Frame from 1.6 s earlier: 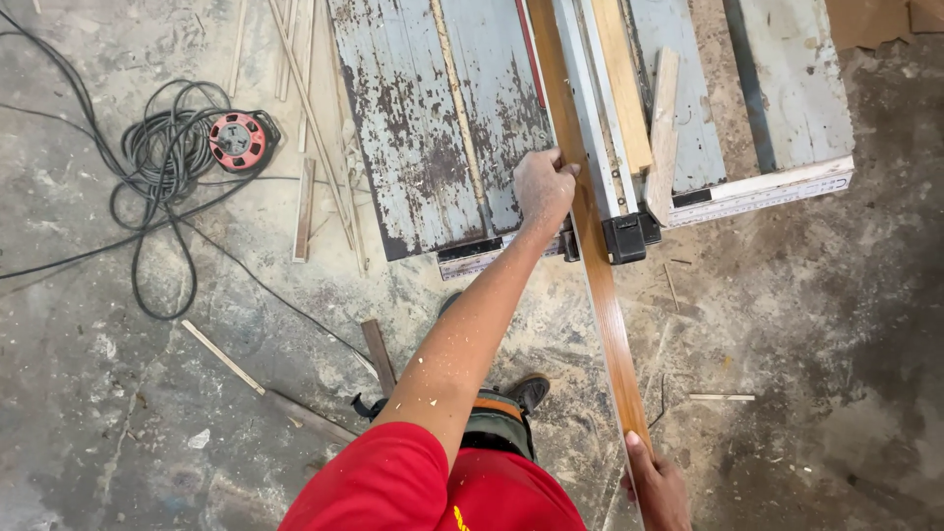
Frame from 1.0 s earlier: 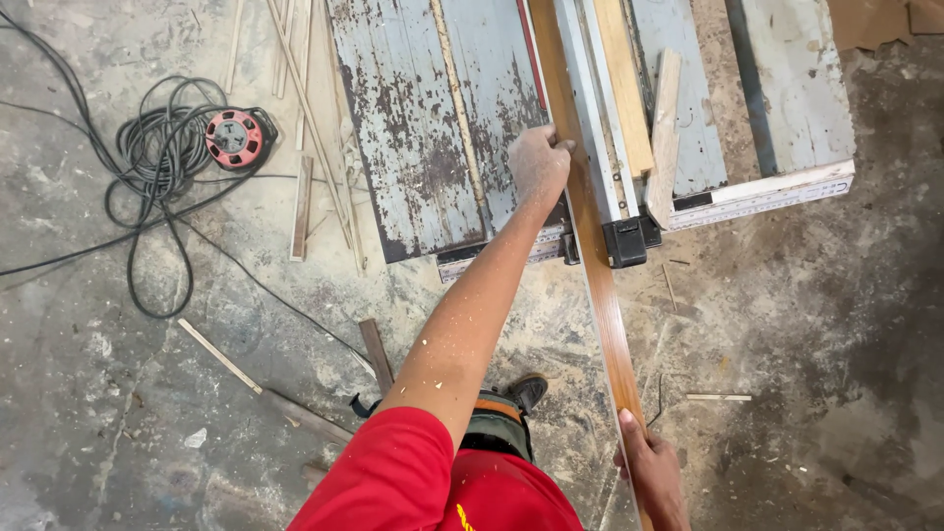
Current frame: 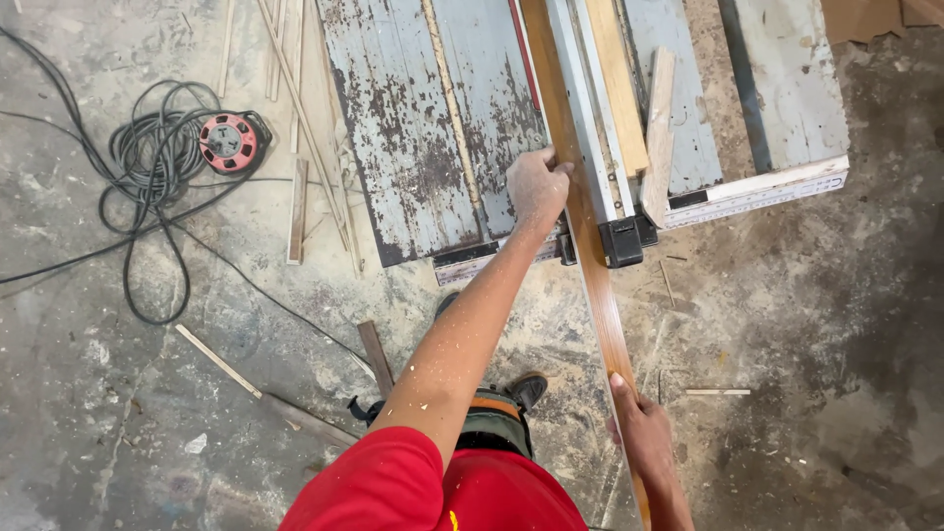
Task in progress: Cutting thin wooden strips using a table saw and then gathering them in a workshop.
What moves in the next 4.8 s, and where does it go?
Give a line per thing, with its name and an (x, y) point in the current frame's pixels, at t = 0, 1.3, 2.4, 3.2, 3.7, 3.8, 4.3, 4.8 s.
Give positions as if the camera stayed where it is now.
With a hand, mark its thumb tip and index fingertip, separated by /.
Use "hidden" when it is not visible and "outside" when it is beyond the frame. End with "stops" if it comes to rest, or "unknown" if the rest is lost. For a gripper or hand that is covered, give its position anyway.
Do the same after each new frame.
long brown wooden plank: (588, 248) (584, 243) (581, 232) (591, 255) (585, 238) (585, 236) (580, 227) (582, 226)
right hand: (617, 380)/(613, 410) (603, 328)/(606, 359) (590, 283)/(590, 321) (628, 412)/(619, 432) (619, 406)/(618, 419) (620, 404)/(615, 423) (614, 385)/(611, 402) (611, 370)/(611, 389)

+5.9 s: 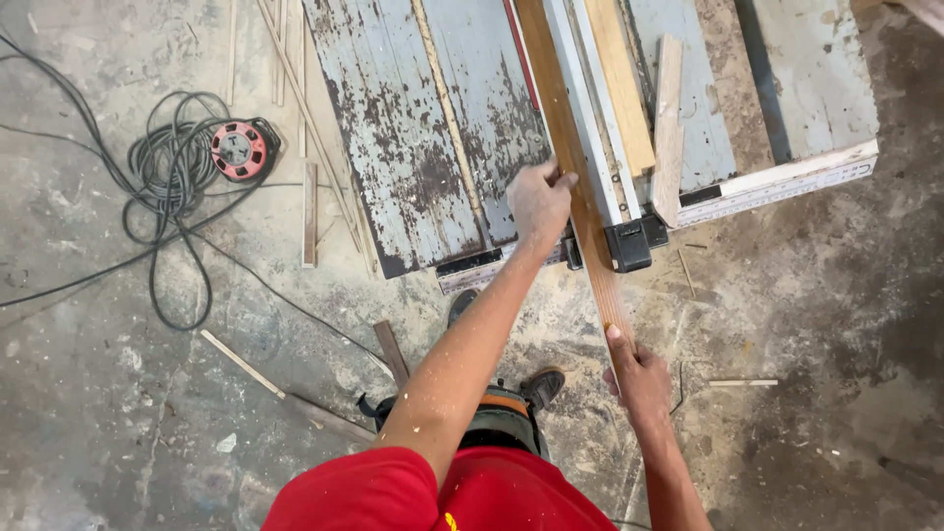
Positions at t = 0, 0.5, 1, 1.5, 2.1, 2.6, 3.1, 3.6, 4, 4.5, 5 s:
long brown wooden plank: (583, 199) (583, 195) (580, 191) (592, 210) (572, 177) (567, 166) (567, 162) (562, 156) (554, 146) (550, 137) (552, 127)
left hand: (573, 175)/(556, 160) (572, 160)/(560, 150) (567, 147)/(558, 141) (564, 117)/(550, 114) (552, 118)/(546, 129) (564, 152)/(552, 156) (560, 138)/(550, 147) (553, 136)/(538, 125) (562, 169)/(544, 156) (555, 152)/(539, 137) (556, 138)/(538, 122)
right hand: (614, 332)/(614, 355) (611, 317)/(613, 343) (609, 302)/(610, 329) (611, 306)/(630, 306) (624, 322)/(599, 278) (619, 314)/(593, 267) (613, 309)/(587, 257) (606, 303)/(580, 241) (595, 281)/(573, 227) (589, 280)/(569, 212) (582, 262)/(565, 198)

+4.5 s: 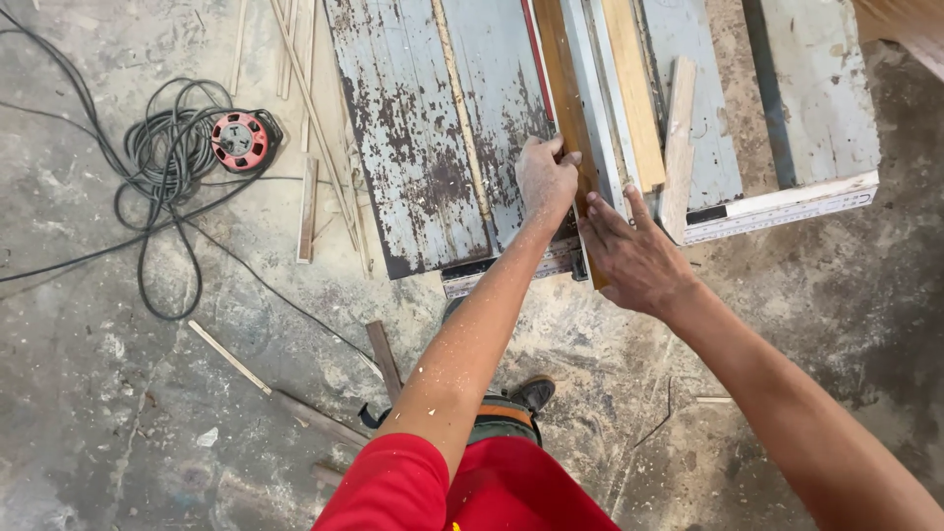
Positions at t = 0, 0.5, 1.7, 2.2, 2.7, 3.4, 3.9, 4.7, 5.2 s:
long brown wooden plank: (572, 140) (575, 130) (575, 128) (575, 122) (575, 119) (582, 132) (580, 131) (575, 132) (573, 94)
pale wooden push stick: (679, 148) (679, 148) (679, 148) (679, 148) (679, 148) (717, 153) (598, 265) (591, 241) (587, 224)
left hand: (576, 155)/(560, 138) (577, 141)/(561, 123) (577, 157)/(561, 131) (575, 153)/(567, 136) (573, 148)/(570, 132) (575, 133)/(564, 119) (575, 134)/(566, 121) stops
right hand: (601, 288)/(586, 218) (595, 268)/(583, 203) (594, 255)/(582, 172) (592, 245)/(589, 170) (593, 227)/(581, 163) (717, 205)/(718, 206) (623, 338)/(636, 303) (614, 317)/(625, 286) (607, 309)/(621, 276)

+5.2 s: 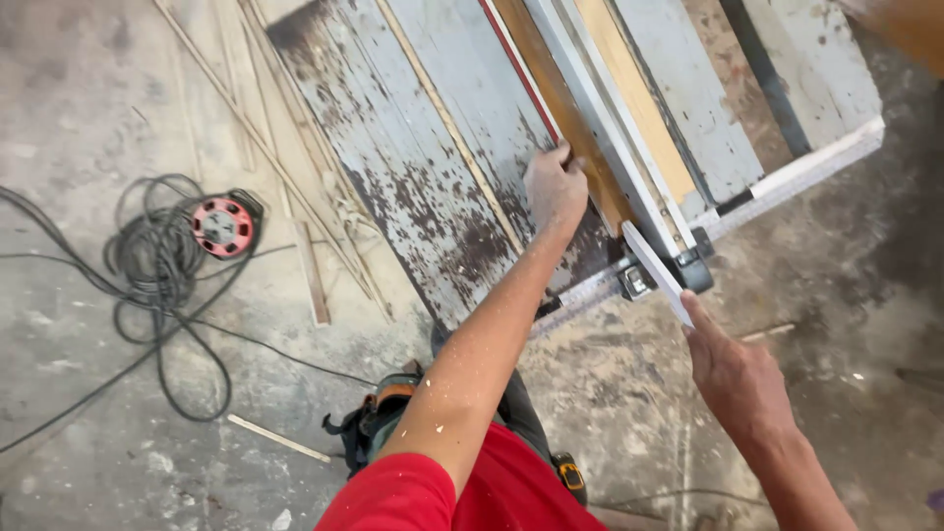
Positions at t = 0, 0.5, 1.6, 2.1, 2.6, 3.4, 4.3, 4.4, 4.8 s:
long brown wooden plank: (565, 112) (557, 105) (556, 107) (552, 104) (548, 100) (545, 86) stops
pale wooden push stick: (659, 276) (657, 273) (650, 255) (644, 250) (637, 245) (632, 237) (622, 219) (621, 216) (620, 208)
left hand: (575, 159)/(565, 143) (574, 171)/(566, 153) outside unknown
right hand: (687, 333)/(687, 293) (683, 337)/(692, 287) (674, 324)/(674, 285) (667, 319)/(669, 278) (660, 311)/(660, 277) (649, 304)/(654, 270) (643, 281)/(646, 250) (643, 277)/(645, 246) (640, 270)/(644, 240)

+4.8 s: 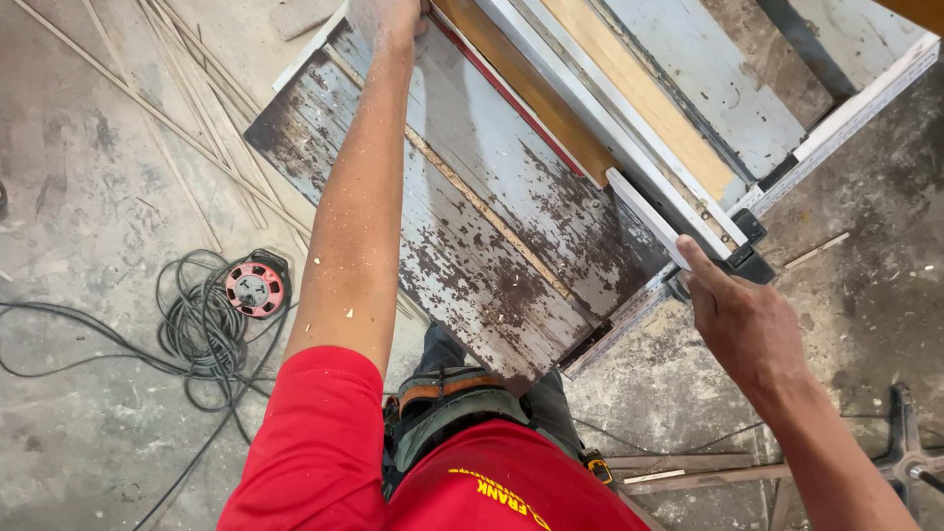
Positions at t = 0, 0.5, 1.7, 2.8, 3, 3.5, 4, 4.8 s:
long brown wooden plank: (524, 83) (520, 77) (512, 67) (506, 58) (505, 58) (503, 54) (499, 49) (494, 47)
pale wooden push stick: (651, 220) (645, 213) (632, 199) (623, 186) (622, 186) (618, 178) (614, 177) (608, 171)
right hand: (688, 285)/(684, 246) (684, 279)/(681, 237) (671, 259)/(667, 217) (659, 244)/(655, 205) (658, 241)/(654, 202) (656, 236)/(650, 197) (652, 234)/(647, 193) (648, 223)/(645, 183)

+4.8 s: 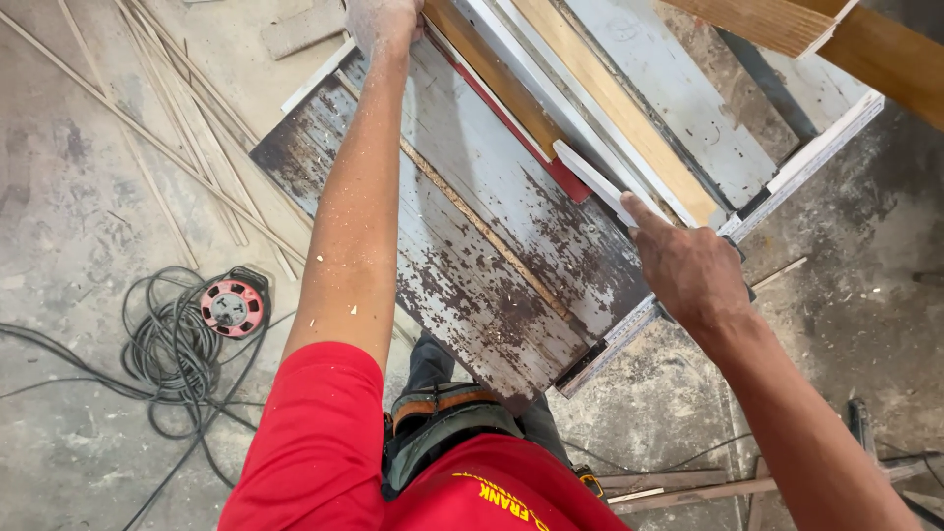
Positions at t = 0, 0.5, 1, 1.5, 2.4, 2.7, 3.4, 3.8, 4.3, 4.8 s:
long brown wooden plank: (493, 71) (485, 62) (485, 57) (484, 51) (475, 34) (457, 8) outside outside outside (207, 15)
pale wooden push stick: (597, 184) (592, 176) (591, 173) (591, 172) (595, 164) (600, 152) (620, 263) (509, 304) (504, 290) (522, 304)
thin pale wooden offcut strip: hidden hidden hidden hidden (474, 67) (441, 19) outside outside outside (319, 120)
left hand: outside outside outside outside outside outside (362, 14)/outside outside outside (348, 120)/(359, 125)
right hand: (634, 233)/(631, 198) (631, 225)/(626, 191) (630, 222)/(626, 189) (629, 222)/(625, 188) (634, 211)/(631, 178) (646, 196)/(637, 161) (630, 342)/(637, 322) (526, 355)/(537, 325) (513, 338)/(523, 317) (328, 128)/(335, 140)

